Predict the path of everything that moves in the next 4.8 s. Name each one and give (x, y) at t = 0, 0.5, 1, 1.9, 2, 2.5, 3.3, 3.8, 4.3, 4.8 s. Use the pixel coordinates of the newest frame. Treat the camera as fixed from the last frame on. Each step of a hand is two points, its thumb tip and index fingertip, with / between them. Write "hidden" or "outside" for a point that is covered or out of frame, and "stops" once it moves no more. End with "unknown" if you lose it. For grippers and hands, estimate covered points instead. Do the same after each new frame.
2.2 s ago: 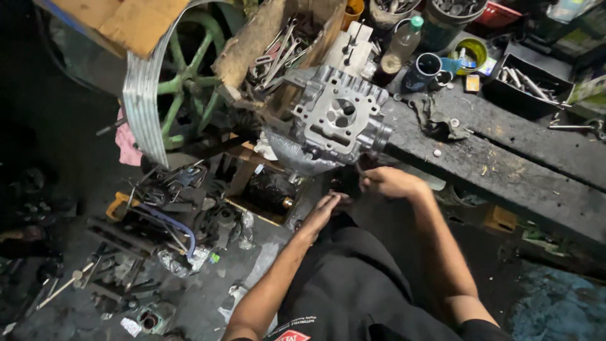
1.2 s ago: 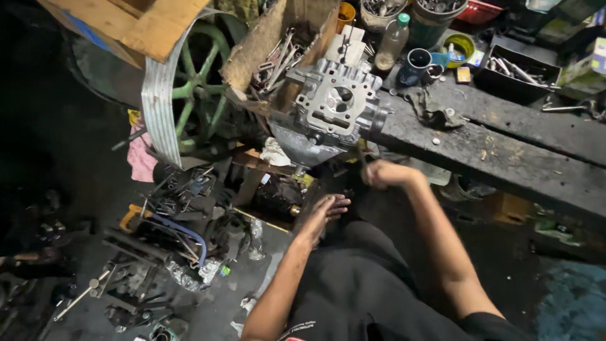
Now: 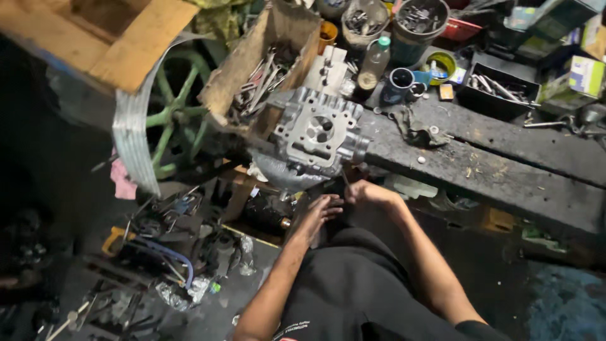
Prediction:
left hand: (325, 197)/(335, 197) (324, 190)/(325, 197) (339, 188)/(337, 180) (343, 190)/(347, 189) (331, 198)/(334, 191) (308, 211)/(317, 211) (316, 161)/(322, 149) (323, 133)/(322, 118) (318, 130)/(319, 118) (311, 115)/(315, 102)
right hand: (354, 200)/(357, 206) (344, 160)/(339, 153) (333, 163)/(345, 143) (338, 161)/(342, 145) (348, 157)/(360, 137) (345, 215)/(345, 206) (354, 146)/(344, 145) (350, 145)/(335, 150) (351, 136)/(332, 145) (353, 135)/(332, 142)

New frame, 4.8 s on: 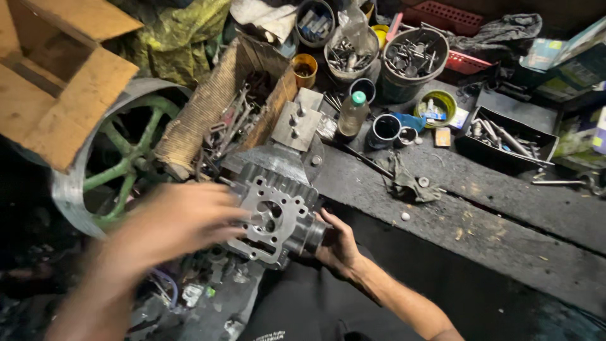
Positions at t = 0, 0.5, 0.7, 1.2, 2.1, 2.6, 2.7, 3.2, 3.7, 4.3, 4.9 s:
grey-green rag: (409, 182) (397, 181) (408, 175) (493, 222) (360, 324) (451, 298) (461, 289) (449, 287) (465, 216) (469, 201) (474, 202)
metal engine valve: hidden hidden hidden outside outside (461, 318) (456, 300) (460, 288) hidden hidden hidden
left hand: (249, 233)/(257, 211) (216, 266)/(223, 240) (200, 303)/(207, 277) outside outside/(346, 336) (440, 332)/(428, 311) (467, 312)/(452, 291) (461, 296)/(455, 277) (418, 249)/(412, 234) (413, 265)/(405, 243) (434, 275)/(435, 261)
right hand: (323, 212)/(300, 214) (391, 178)/(404, 167) (432, 157)/(439, 158) (502, 230)/(504, 223) (361, 332)/(362, 298) (466, 288)/(453, 266) (462, 288)/(449, 270) (435, 260)/(423, 257) (483, 204)/(468, 190) (494, 207)/(466, 177) (503, 171)/(478, 169)

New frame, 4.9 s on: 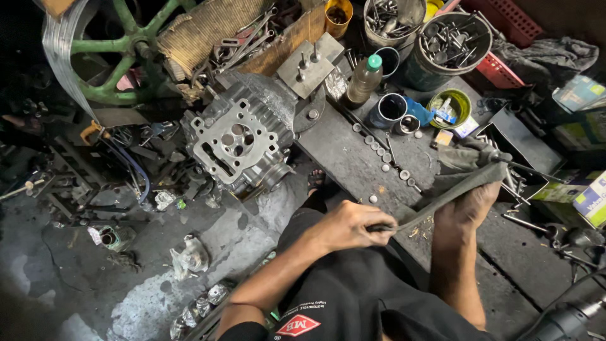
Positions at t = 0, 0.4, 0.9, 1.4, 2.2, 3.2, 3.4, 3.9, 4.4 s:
grey-green rag: (459, 180) (422, 176) (391, 172) (391, 164) (388, 172) (367, 181) (374, 175) (418, 169) (423, 164)
metal engine valve: hidden (416, 200) (391, 194) (386, 197) (374, 207) (368, 190) (367, 185) (332, 78) (318, 52)
left hand: (387, 236)/(395, 224) (396, 235)/(404, 213) (387, 229)/(396, 220) (388, 228)/(382, 226) (373, 265)/(388, 247) (366, 214)/(375, 218) (359, 224)/(374, 216) (333, 76)/(336, 65) (326, 50)/(321, 43)
right hand: (505, 160)/(480, 152) (421, 178)/(427, 160) (388, 188)/(401, 168) (392, 174)/(406, 143) (400, 176)/(411, 151) (393, 189)/(379, 176) (379, 189)/(392, 164) (430, 165)/(430, 158) (442, 154)/(433, 152)

